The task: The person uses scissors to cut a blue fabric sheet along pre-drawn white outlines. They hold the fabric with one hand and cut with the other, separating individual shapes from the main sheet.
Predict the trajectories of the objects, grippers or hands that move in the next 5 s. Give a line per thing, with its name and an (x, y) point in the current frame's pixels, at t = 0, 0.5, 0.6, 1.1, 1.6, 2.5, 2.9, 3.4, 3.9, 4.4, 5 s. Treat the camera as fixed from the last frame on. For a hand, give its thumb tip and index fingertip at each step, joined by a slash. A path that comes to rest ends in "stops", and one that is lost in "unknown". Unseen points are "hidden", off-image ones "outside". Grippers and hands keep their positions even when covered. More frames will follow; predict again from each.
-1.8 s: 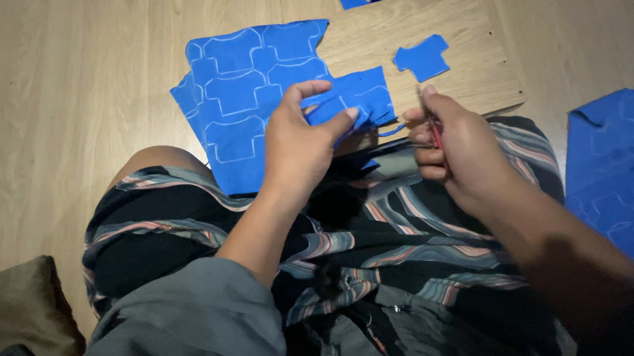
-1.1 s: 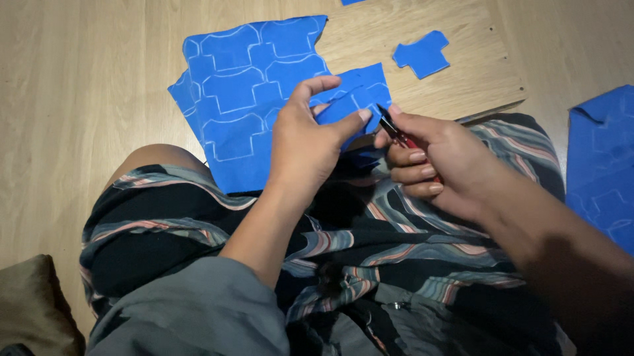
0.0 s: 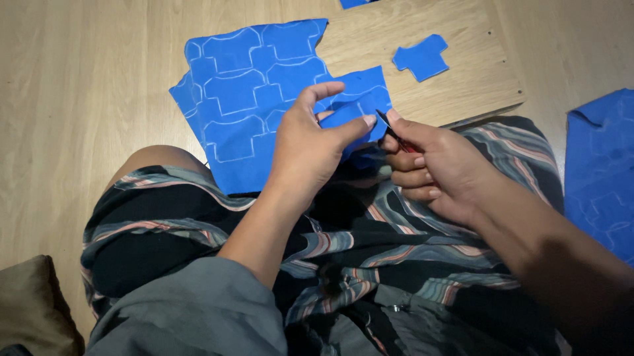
blue shirt-shaped fabric cutout: (350, 121) (349, 116) (347, 116) (346, 114) (342, 111) (344, 111) (345, 112) (347, 110) (348, 112) (351, 114) (347, 104)
left hand: (370, 118)/(345, 87) (369, 114)/(342, 87) (364, 112)/(337, 86) (368, 115)/(336, 88) (362, 115)/(333, 84) (366, 109)/(330, 79) (368, 116)/(333, 81) (368, 114)/(334, 79) (364, 111)/(338, 77) (370, 116)/(335, 77) (361, 107)/(333, 69)
right hand: (392, 110)/(395, 146) (395, 110)/(395, 142) (393, 110)/(392, 145) (387, 112)/(381, 143) (383, 115)/(376, 131) (387, 116)/(393, 126) (388, 115)/(393, 124) (389, 115)/(395, 126) (390, 111)/(391, 124) (391, 119)/(397, 127) (386, 123)/(389, 136)

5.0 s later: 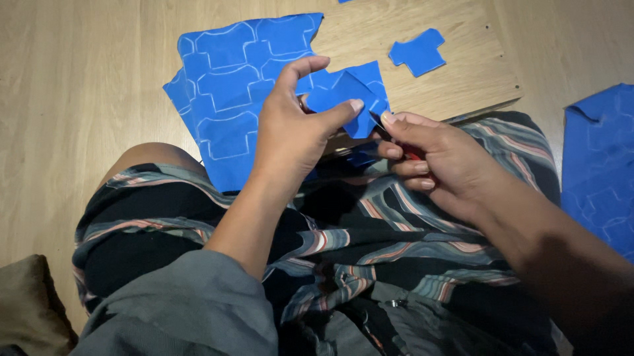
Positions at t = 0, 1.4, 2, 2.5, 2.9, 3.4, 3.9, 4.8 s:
red-handled thread snips: (396, 140) (396, 137) (395, 130) (397, 125) (395, 125) (386, 116) (384, 116) (385, 110)
blue shirt-shaped fabric cutout: (343, 101) (338, 99) (338, 105) (351, 113) (358, 127) (362, 130) stops
left hand: (357, 103)/(329, 65) (348, 100)/(320, 64) (349, 99)/(347, 99) (354, 105)/(359, 94) (364, 110)/(366, 114) (369, 111)/(371, 118) (372, 117)/(364, 133) (368, 108)/(369, 122)
right hand: (383, 119)/(386, 133) (387, 119)/(374, 131) (373, 116)/(378, 127) (378, 110)/(381, 121) (381, 108)/(384, 122) (387, 108)/(390, 126) (385, 108)/(390, 130) (388, 105)/(396, 122)

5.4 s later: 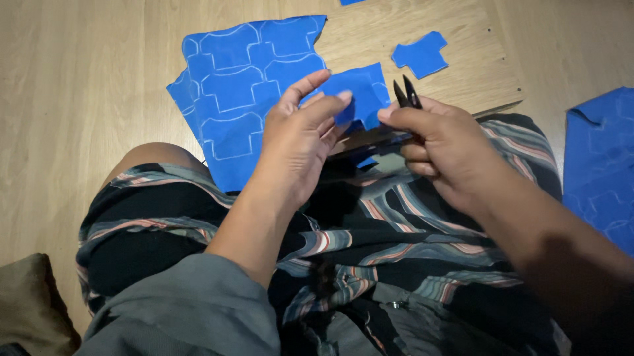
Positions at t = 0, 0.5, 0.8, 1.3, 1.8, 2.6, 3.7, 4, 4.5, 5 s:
red-handled thread snips: (409, 100) (425, 91) (469, 34) (414, 95) (407, 99) (372, 158) (350, 129) (346, 126) (343, 120) (348, 123)
blue shirt-shaped fabric cutout: (345, 107) (369, 112) (406, 67) (414, 60) stops
left hand: (348, 98)/(331, 72) (354, 96)/(345, 78) (351, 96)/(346, 78) (356, 110)/(349, 107) (300, 105)/(313, 88) (267, 90)/(285, 61) (315, 102)/(304, 63) stops
right hand: (380, 115)/(390, 113) (396, 103)/(394, 98) (440, 55)/(436, 49) (383, 108)/(390, 87) (379, 111)/(380, 99) (361, 132)/(348, 174) (345, 118)/(353, 140) (342, 112)/(348, 135) (340, 109)/(346, 132) (345, 113)/(350, 135)

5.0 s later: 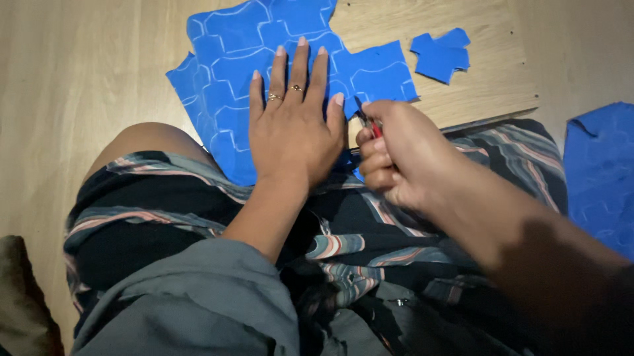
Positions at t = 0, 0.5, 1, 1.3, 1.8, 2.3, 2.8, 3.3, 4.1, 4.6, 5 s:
red-handled thread snips: (368, 120) (359, 106) (361, 112) (357, 107) (352, 97) (354, 99) (356, 99) (354, 87) (349, 78) (353, 76) (350, 70)
right hand: (364, 108)/(370, 133) (358, 95)/(365, 120) (358, 100)/(364, 125) (357, 103)/(365, 122) (354, 90)/(360, 111) (352, 87)/(357, 111) (351, 82)/(353, 105) (352, 78)/(356, 97) (348, 77)/(354, 89) (353, 71)/(354, 84) (348, 71)/(361, 85)

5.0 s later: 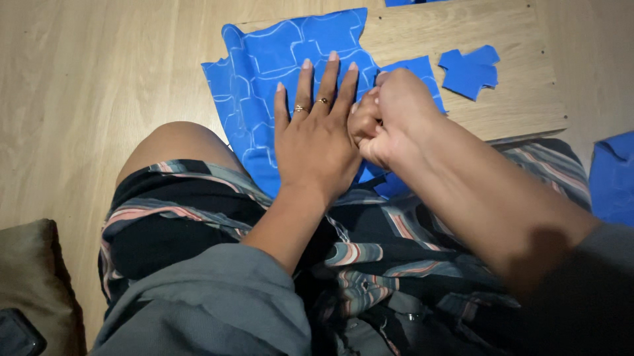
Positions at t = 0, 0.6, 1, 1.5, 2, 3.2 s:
red-handled thread snips: (378, 81) (378, 85) (382, 70) (380, 67) (379, 64) (436, 91)
blue fabric sheet with white outlines: (295, 96) (294, 98) (295, 97) (296, 96) (298, 92) (311, 82)
small blue fabric piece with one outline: hidden hidden (424, 71) (424, 71) (424, 71) (411, 93)
left hand: (360, 117)/(354, 67) (363, 115)/(354, 66) (356, 113)/(355, 67) (359, 121)/(355, 67) (355, 115)/(357, 65) (396, 71)/(379, 134)
right hand: (375, 82)/(389, 97) (377, 82)/(374, 91) (380, 73)/(382, 82) (372, 79)/(379, 87) (376, 73)/(389, 82) (406, 108)/(418, 110)

